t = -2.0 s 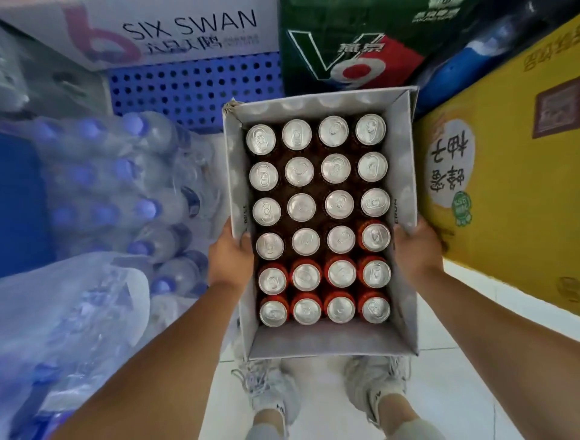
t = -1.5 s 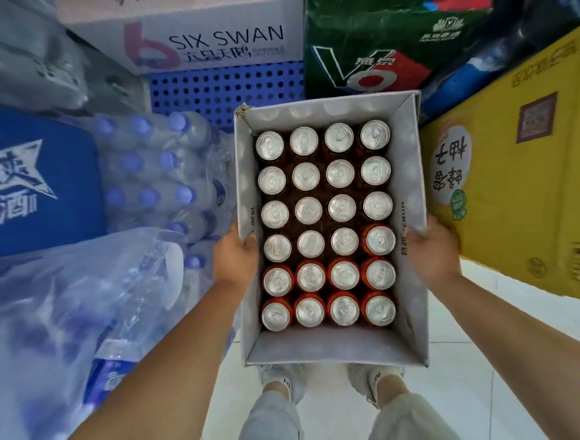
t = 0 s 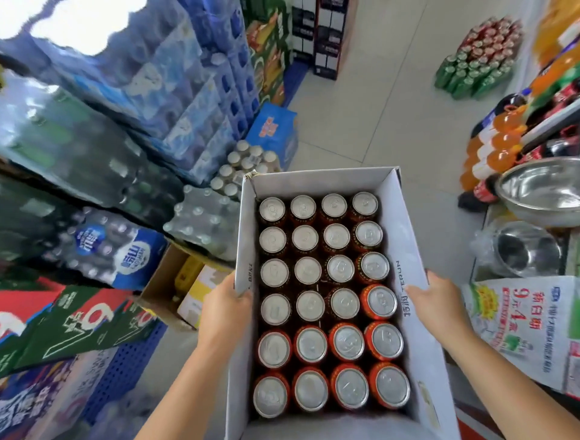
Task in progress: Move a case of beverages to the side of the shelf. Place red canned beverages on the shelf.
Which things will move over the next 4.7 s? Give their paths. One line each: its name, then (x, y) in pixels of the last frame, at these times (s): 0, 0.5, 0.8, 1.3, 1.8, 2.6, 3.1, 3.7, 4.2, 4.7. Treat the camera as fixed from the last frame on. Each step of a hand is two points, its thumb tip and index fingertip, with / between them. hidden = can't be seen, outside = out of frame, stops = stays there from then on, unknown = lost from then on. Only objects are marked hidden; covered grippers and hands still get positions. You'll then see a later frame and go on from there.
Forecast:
open cardboard case of cans: (331, 308) (419, 111) (455, 27) outside outside outside outside outside outside outside
red beverage can: (344, 303) (433, 106) (470, 22) outside outside outside outside outside outside outside
red beverage can: (310, 306) (405, 101) (445, 16) outside outside outside outside outside outside outside
red beverage can: (340, 269) (432, 94) (470, 18) outside outside outside outside outside outside outside
red beverage can: (307, 270) (402, 92) (443, 14) outside outside outside outside outside outside outside
red beverage can: (336, 236) (433, 74) (475, 2) outside outside outside outside outside outside outside
red beverage can: (304, 238) (405, 69) outside outside outside outside outside outside outside outside
red beverage can: (374, 266) (461, 98) (497, 22) outside outside outside outside outside outside outside
red beverage can: (368, 234) (461, 79) (500, 10) outside outside outside outside outside outside outside
left hand: (244, 291)/(250, 290) (352, 82)/(356, 83) outside outside outside outside outside outside outside outside
right hand: (411, 286)/(410, 289) (493, 114)/(497, 109) (523, 32)/(522, 34) outside outside outside outside outside outside outside

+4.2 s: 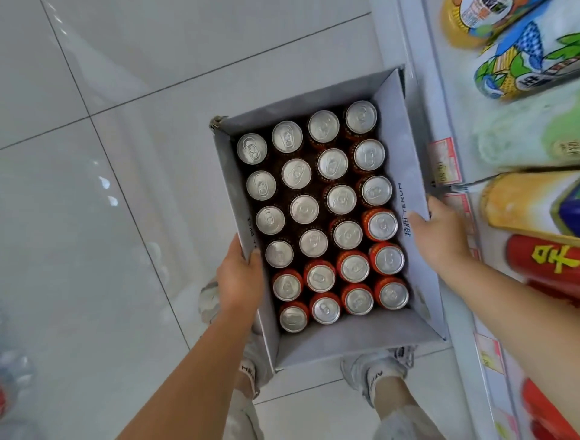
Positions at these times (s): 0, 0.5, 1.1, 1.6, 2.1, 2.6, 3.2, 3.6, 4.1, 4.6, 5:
red beverage can: (304, 210) (317, 207) stops
red beverage can: (376, 191) (379, 203) stops
left hand: (254, 249)/(255, 233) (328, 260)/(305, 226) (329, 257)/(301, 231) unknown
right hand: (411, 214)/(410, 199) (340, 252)/(354, 218) (339, 252)/(359, 221) unknown

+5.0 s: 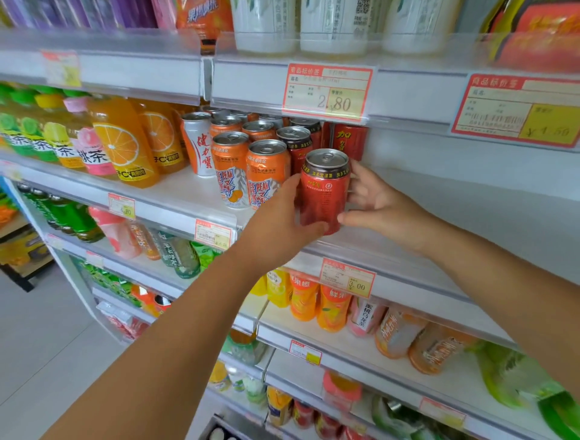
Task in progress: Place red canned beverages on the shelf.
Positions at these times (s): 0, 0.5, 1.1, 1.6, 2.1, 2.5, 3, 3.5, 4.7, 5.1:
red beverage can: (324, 191) (337, 181) (339, 163) (338, 154) (340, 146) stops
red beverage can: outside outside outside outside outside outside outside outside (305, 225) (332, 185)
red beverage can: outside outside outside outside outside outside outside outside (203, 262) (230, 245)
left hand: (328, 226)/(314, 179) (298, 263)/(281, 227) (298, 262)/(281, 231) (297, 263)/(281, 230) (186, 328)/(177, 307) outside outside outside (216, 268)/(201, 213) (245, 241)/(224, 198)
right hand: (336, 225)/(333, 164) (315, 202)/(350, 159) (327, 188)/(357, 149) (323, 177)/(354, 150) (233, 312)/(222, 293) outside outside outside (291, 229)/(324, 176) (312, 179)/(344, 149)

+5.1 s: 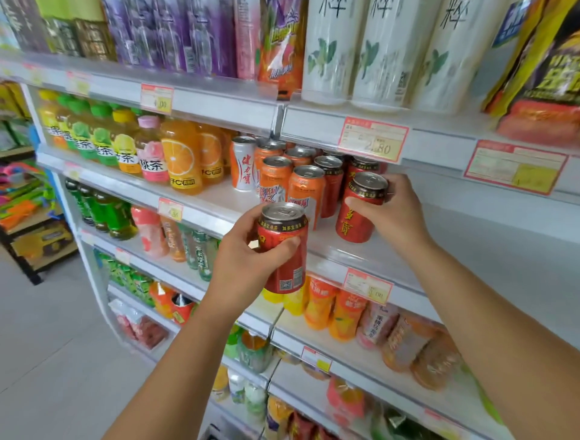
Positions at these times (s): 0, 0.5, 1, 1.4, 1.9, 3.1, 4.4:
red beverage can: (362, 207) (355, 199) (357, 194) (363, 181) stops
red beverage can: (283, 247) (283, 237) (295, 235) (328, 225) (356, 215) (345, 199) (345, 199)
left hand: (295, 245)/(280, 209) (292, 232)/(279, 200) (303, 230)/(292, 197) (338, 224)/(330, 192) (315, 253)/(297, 225) (298, 263)/(280, 228) outside
right hand: (345, 201)/(373, 179) (346, 213)/(370, 188) (355, 201)/(376, 186) (314, 250)/(335, 195) (345, 232)/(366, 196) (341, 225)/(367, 203) outside

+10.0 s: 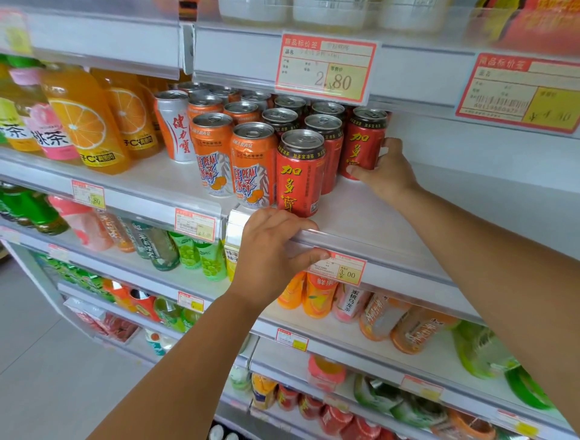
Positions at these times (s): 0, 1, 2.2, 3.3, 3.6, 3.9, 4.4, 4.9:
red beverage can: hidden (202, 439) outside (291, 260) (398, 194) (389, 184) (366, 173) (359, 160)
red beverage can: hidden (191, 432) outside (209, 278) (279, 227) (286, 221) (280, 217) (276, 216)
left hand: (327, 251)/(314, 230) outside outside/(206, 431) (218, 309)/(195, 241) (311, 242)/(288, 184) (319, 229)/(302, 179) (320, 219)/(297, 171) (311, 214)/(287, 168)
right hand: (346, 168)/(377, 148) outside/(219, 437) outside/(223, 439) (268, 300)/(295, 216) (376, 201)/(416, 134) (369, 178)/(399, 133) (353, 195)/(382, 155) (341, 178)/(377, 147)

